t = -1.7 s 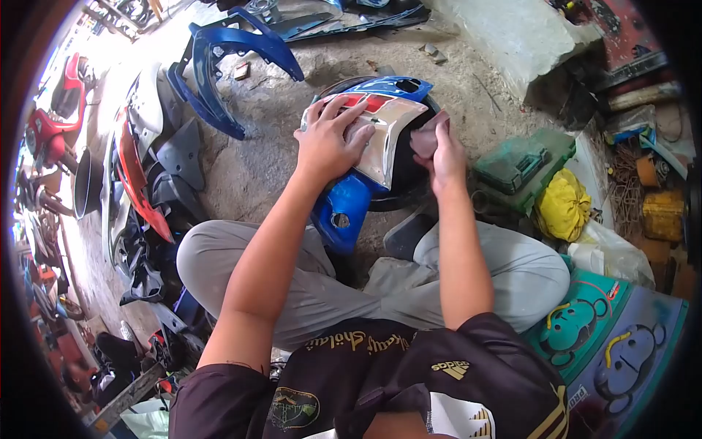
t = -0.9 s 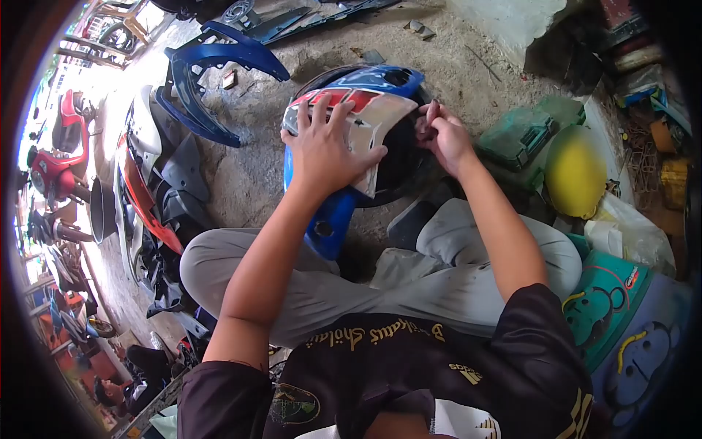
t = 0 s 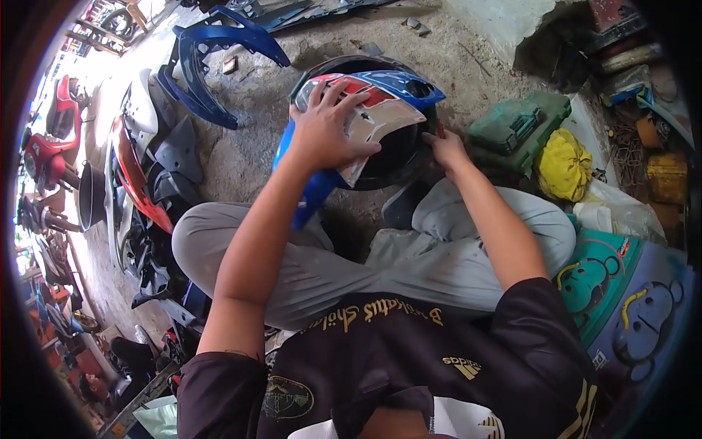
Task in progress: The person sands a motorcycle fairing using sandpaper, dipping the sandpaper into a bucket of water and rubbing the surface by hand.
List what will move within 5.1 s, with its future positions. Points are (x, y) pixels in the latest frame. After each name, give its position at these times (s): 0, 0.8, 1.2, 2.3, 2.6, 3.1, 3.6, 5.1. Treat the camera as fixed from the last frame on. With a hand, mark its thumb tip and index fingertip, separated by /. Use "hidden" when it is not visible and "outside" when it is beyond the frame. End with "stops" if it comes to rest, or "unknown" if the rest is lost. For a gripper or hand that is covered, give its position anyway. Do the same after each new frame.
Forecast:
blue motorcycle fairing with beige and red visor: (353, 123) (355, 122) (358, 122) (354, 118) (354, 115) (357, 117) (359, 117) (375, 164)
reddish-brown sandpaper piece: (439, 132) (453, 137) (423, 130) (415, 134) (419, 133) (414, 129) (414, 126) (396, 92)
left hand: (372, 149)/(364, 95) (384, 138)/(381, 108) (383, 135)/(386, 98) (390, 135)/(388, 101) (387, 134)/(390, 99) (383, 130)/(386, 96) (390, 133)/(391, 98) (354, 151)/(312, 109)
right hand: (421, 133)/(424, 134) (446, 126)/(438, 136) (415, 134)/(420, 144) (409, 141)/(421, 148) (413, 140)/(431, 147) (406, 131)/(413, 141) (406, 127)/(409, 135) (389, 95)/(380, 97)

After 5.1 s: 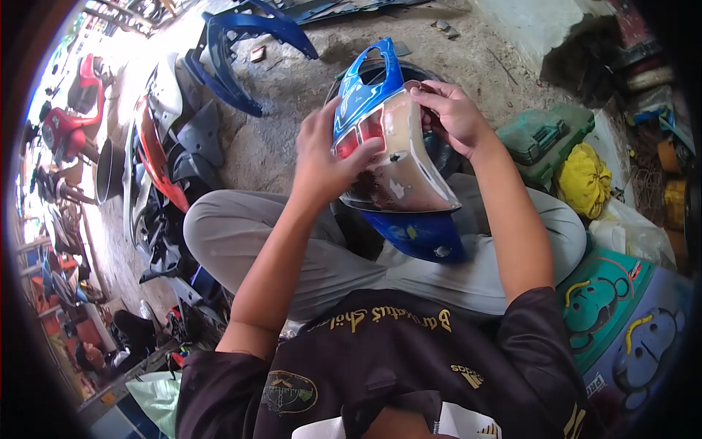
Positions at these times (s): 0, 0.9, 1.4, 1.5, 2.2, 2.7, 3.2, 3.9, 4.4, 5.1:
blue motorcycle fairing with beige and red visor: (395, 159) (396, 152) (387, 145) (388, 143) (387, 139) (390, 137) (390, 141) (390, 145) (393, 140) (394, 140)
reddish-brown sandpaper piece: (420, 90) (401, 78) (383, 81) (383, 81) (386, 80) (386, 74) (383, 79) (381, 76) (392, 83) (393, 83)
left hand: (375, 144)/(337, 100) (379, 106)/(358, 85) (374, 103)/(359, 84) (375, 104)/(361, 85) (377, 105)/(363, 84) stops
right hand: (413, 93)/(404, 94) (397, 75)/(394, 84) (375, 82)/(376, 96) (374, 78)/(374, 92) (379, 79)/(378, 92) (379, 80)/(382, 90) (376, 79)/(376, 90) (378, 79)/(377, 89) (381, 77)/(381, 90) (383, 86)/(385, 94)

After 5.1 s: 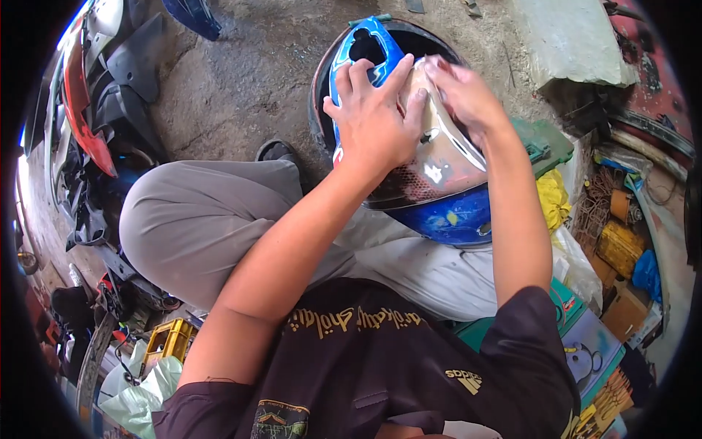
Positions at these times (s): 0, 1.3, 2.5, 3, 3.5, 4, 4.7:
reddish-brown sandpaper piece: (434, 67) (437, 70) (428, 51) (438, 73) (427, 54) (436, 73) (435, 68)
left hand: (423, 97)/(408, 63) (417, 97)/(390, 56) (419, 98)/(392, 57) unknown
right hand: (423, 66)/(415, 73) (423, 61)/(415, 75) (417, 49)/(409, 60) (427, 62)/(422, 84) (419, 52)/(412, 66) (426, 64)/(419, 83) (422, 60)/(414, 74)

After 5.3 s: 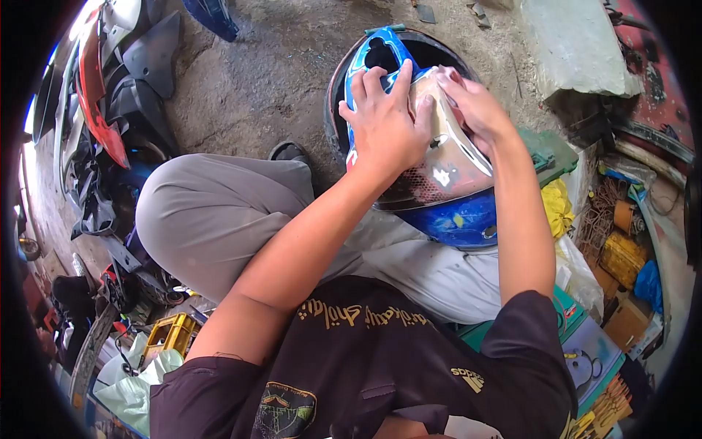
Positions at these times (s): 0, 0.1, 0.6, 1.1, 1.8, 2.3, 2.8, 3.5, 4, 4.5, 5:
blue motorcycle fairing with beige and red visor: (430, 151) (428, 153) (432, 151) (433, 152) (431, 157) (431, 159) (477, 104) (424, 74) (449, 87) (448, 77) (451, 71)
reddish-brown sandpaper piece: (446, 77) (442, 67) (434, 55) (451, 70) (505, 130) (505, 141) (532, 126) (442, 107) (426, 96) hidden hidden
left hand: (427, 101)/(404, 64) (425, 102)/(403, 66) (428, 101)/(405, 65) (427, 102)/(404, 66) (409, 103)/(375, 66) (401, 121)/(354, 89) (511, 63)/outside (425, 79)/(460, 36) (436, 92)/(463, 74) (435, 95)/(461, 68) (447, 91)/(464, 69)
right hand: (438, 64)/(429, 78) (432, 63)/(426, 73) (424, 52)/(420, 66) (441, 63)/(435, 74) (497, 124)/(489, 123) (502, 137)/(488, 133) (537, 118)/(522, 119) (446, 95)/(427, 91) (432, 88)/(422, 95) (412, 103)/(405, 105) (416, 102)/(408, 104)

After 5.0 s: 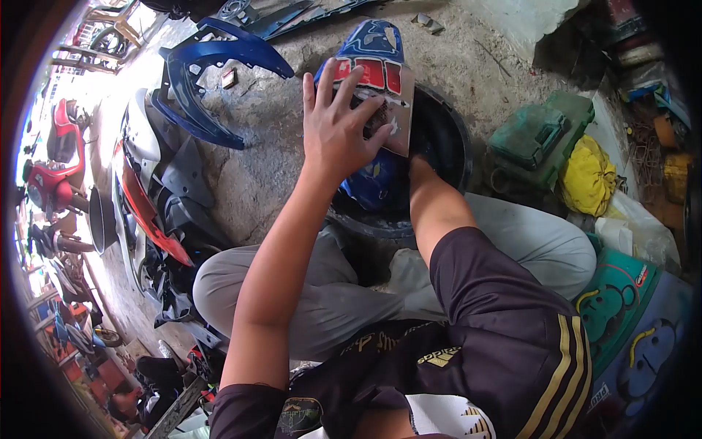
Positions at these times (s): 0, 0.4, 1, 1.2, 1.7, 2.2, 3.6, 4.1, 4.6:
blue motorcycle fairing with beige and red visor: (373, 110) (374, 110) (371, 109) (368, 117) (363, 120) (355, 129) (398, 155) (375, 154) (386, 153)
reddish-brown sandpaper piece: hidden hidden hidden (432, 128) (428, 76) (447, 89) (454, 136) (505, 139) (487, 125)
left hand: (382, 127)/(381, 101) (382, 119)/(382, 96) (381, 119)/(382, 97) (382, 120)/(381, 98) (378, 128)/(378, 105) (325, 108)/(284, 87) (393, 143)/(356, 95) (376, 121)/(298, 42) (367, 156)/(328, 134)
right hand: (416, 136)/(412, 140) (411, 135)/(408, 141) (427, 131)/(415, 128) (439, 112)/(427, 109) (426, 80)/(422, 75) (448, 96)/(434, 79) (448, 142)/(440, 125) (500, 137)/(485, 112) (481, 124)/(466, 108)

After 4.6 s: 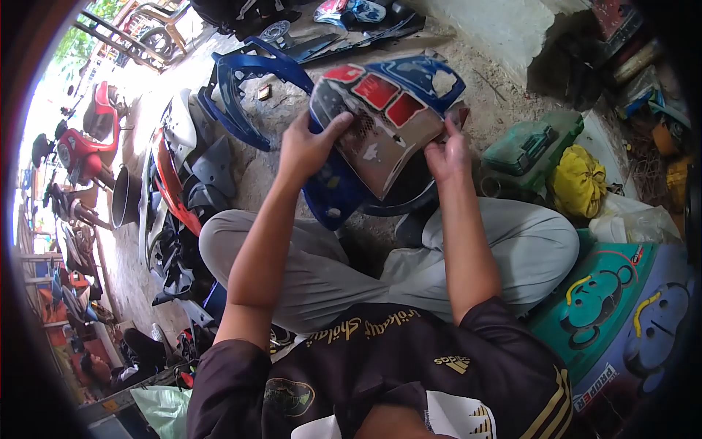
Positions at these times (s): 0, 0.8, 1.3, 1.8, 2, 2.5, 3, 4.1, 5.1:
blue motorcycle fairing with beige and red visor: (371, 130) (378, 155) (378, 153) (379, 151) (377, 151) (376, 151) (376, 151) hidden (376, 147)
reddish-brown sandpaper piece: (456, 116) (427, 130) (424, 151) (438, 159) (429, 160) (421, 152) (435, 147) (413, 146) (416, 149)
left hand: (349, 116)/(330, 111) (375, 158)/(379, 127) (380, 153)/(380, 124) stops
right hand: (450, 114)/(440, 105) (423, 134)/(421, 133) (419, 146)/(426, 145) (443, 141)/(431, 139) (428, 143)/(422, 143) (412, 146)/(416, 143) (448, 138)/(447, 135) (408, 151)/(405, 137) (409, 152)/(409, 164)

